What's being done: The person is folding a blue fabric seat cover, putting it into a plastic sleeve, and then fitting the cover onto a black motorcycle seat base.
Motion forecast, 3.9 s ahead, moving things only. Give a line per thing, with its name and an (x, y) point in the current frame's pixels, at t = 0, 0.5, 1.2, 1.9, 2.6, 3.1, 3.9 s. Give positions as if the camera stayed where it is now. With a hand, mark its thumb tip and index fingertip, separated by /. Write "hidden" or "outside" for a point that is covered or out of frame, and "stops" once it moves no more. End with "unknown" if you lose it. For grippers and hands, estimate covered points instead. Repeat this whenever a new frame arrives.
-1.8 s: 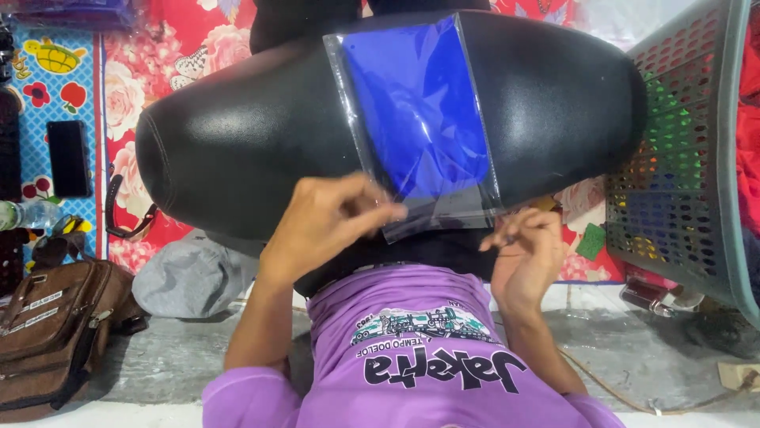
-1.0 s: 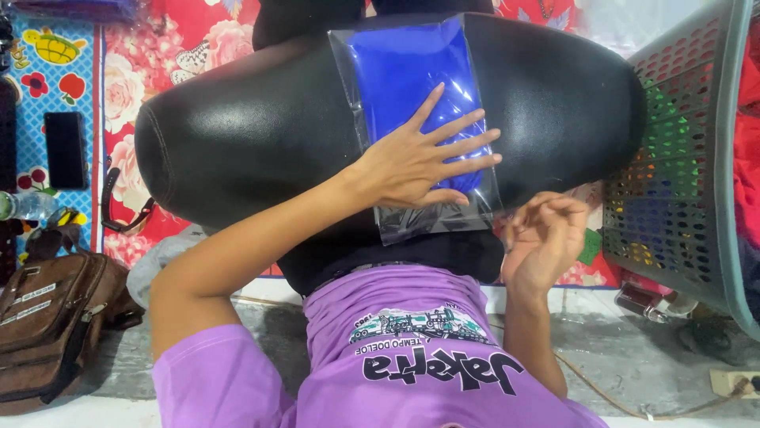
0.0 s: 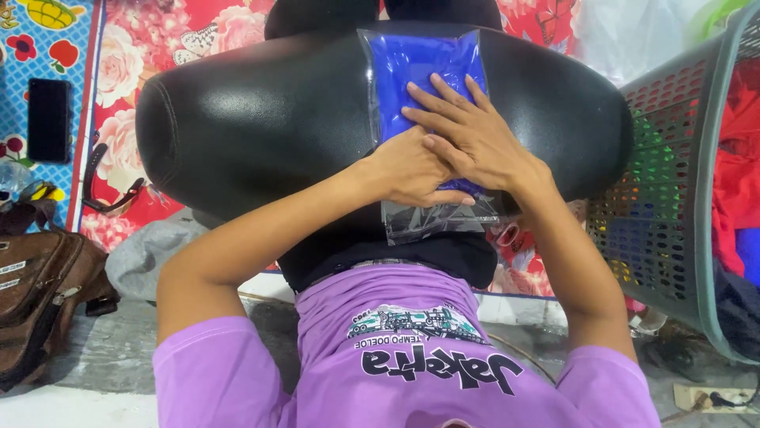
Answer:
folded blue cover in clear plastic sleeve: (427, 125) (428, 127) (432, 128) (429, 133) (428, 132) (410, 134) (337, 117)
left hand: (468, 198)/(458, 167) (467, 197)/(495, 161) (473, 206)/(501, 169) (422, 207)/(427, 184) (420, 213)/(404, 217) (373, 200)/(379, 185) (295, 174)/(237, 122)
right hand: (427, 139)/(408, 112) (415, 111)/(395, 73) (438, 77)/(426, 29) (501, 27)/(501, 26) (491, 31)/(493, 37) (492, 23)/(497, 43) (495, 30)/(497, 29)

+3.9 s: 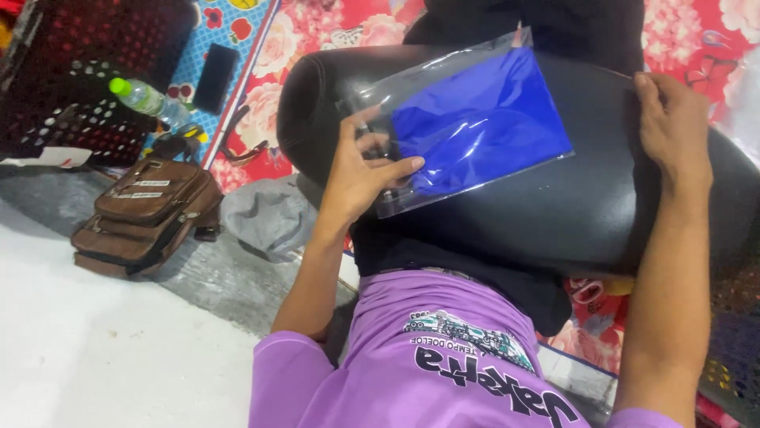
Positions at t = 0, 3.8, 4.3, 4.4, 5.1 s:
folded blue cover in clear plastic sleeve: (465, 127) hidden outside (285, 2) (277, 15)

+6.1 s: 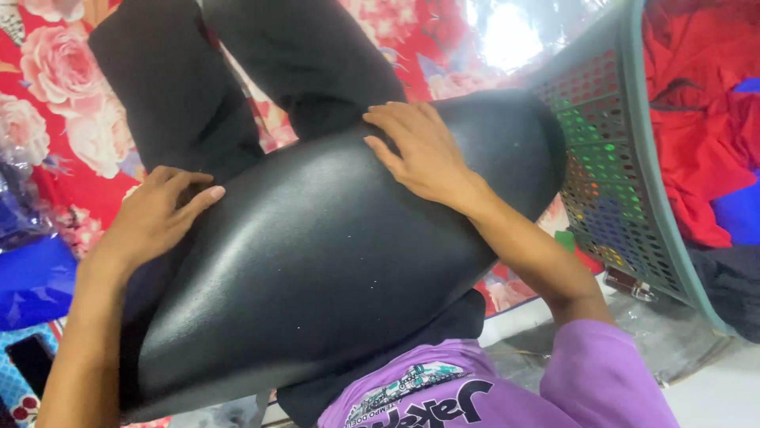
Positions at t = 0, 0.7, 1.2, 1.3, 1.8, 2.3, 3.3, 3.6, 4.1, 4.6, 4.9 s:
empty clear plastic sleeve: hidden hidden hidden hidden hidden hidden (531, 25) (522, 25) (488, 0) (298, 117) (237, 252)
left hand: (214, 197)/(207, 185) (231, 202)/(224, 187) (227, 201)/(219, 186) (230, 202)/(221, 189) (234, 204)/(221, 192) (232, 202)/(220, 189) (229, 198)/(218, 188) (225, 199)/(216, 187) (208, 213)/(177, 202) (136, 272)/(209, 173) (165, 234)/(190, 220)
right hand: (370, 143)/(370, 115) (478, 12)/outside unknown

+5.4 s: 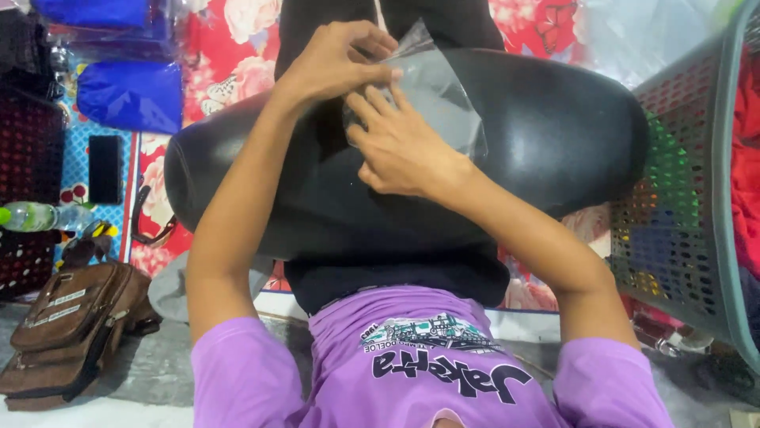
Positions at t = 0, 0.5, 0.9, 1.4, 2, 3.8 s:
empty clear plastic sleeve: (425, 101) (397, 126) (401, 130) (392, 135) (382, 128) (387, 131)
left hand: (392, 78)/(390, 49) (364, 46)/(366, 45) (357, 53)/(349, 63) (331, 62)/(334, 65) (328, 67)/(329, 64) (326, 66)/(336, 46)
right hand: (367, 162)/(360, 129) (367, 205)/(365, 185) (379, 233)/(377, 227) (384, 236)/(384, 233) (375, 143)/(374, 94) (446, 25)/(454, 11)

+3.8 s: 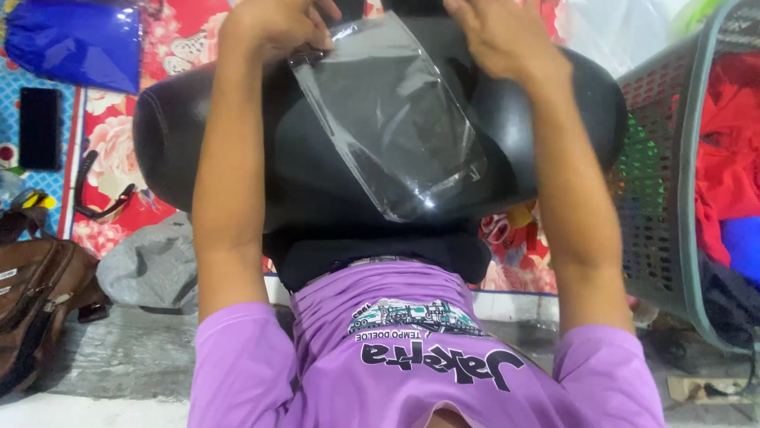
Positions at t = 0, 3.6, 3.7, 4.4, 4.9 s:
empty clear plastic sleeve: (386, 117) (66, 124) (71, 138) hidden hidden
blue fabric seat cover with black elastic trim: (741, 235) hidden hidden hidden (536, 169)
left hand: (324, 43)/(335, 21) (13, 100)/(21, 93) (28, 111)/(30, 103) (99, 155)/(60, 154) (366, 153)/(300, 10)

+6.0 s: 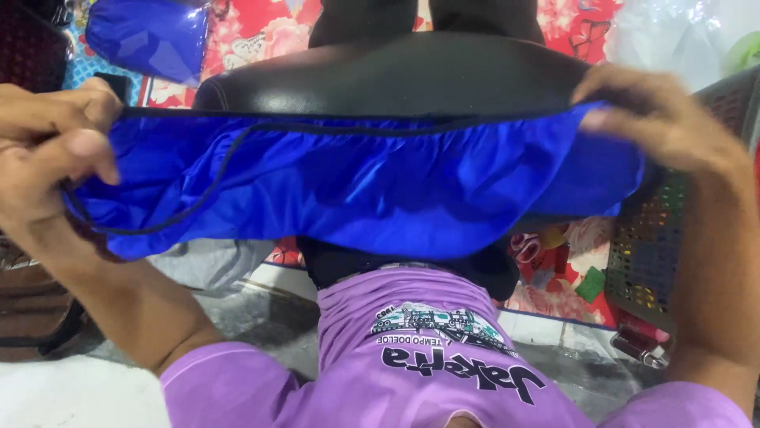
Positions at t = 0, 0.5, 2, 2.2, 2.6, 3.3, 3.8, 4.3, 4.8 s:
blue fabric seat cover with black elastic trim: (362, 181) (369, 78) (413, 107) (422, 104) (430, 111) (443, 124) (456, 117) (454, 122) (445, 124)
left hand: (96, 150)/(106, 172) (101, 41)/(76, 15) (480, 194)/(464, 143) (474, 185)/(466, 158) (467, 205)/(465, 198) (455, 213)/(462, 209) (502, 166)/(523, 154) (490, 171)/(502, 167) (477, 152)/(458, 187)
right hand: (584, 131)/(580, 111) (712, 125)/(736, 122) (493, 156)/(497, 149) (492, 159)/(492, 150) (512, 152)/(513, 139) (562, 161)/(556, 148) (540, 174)/(537, 161) (517, 177)/(518, 167) (503, 179)/(501, 199)

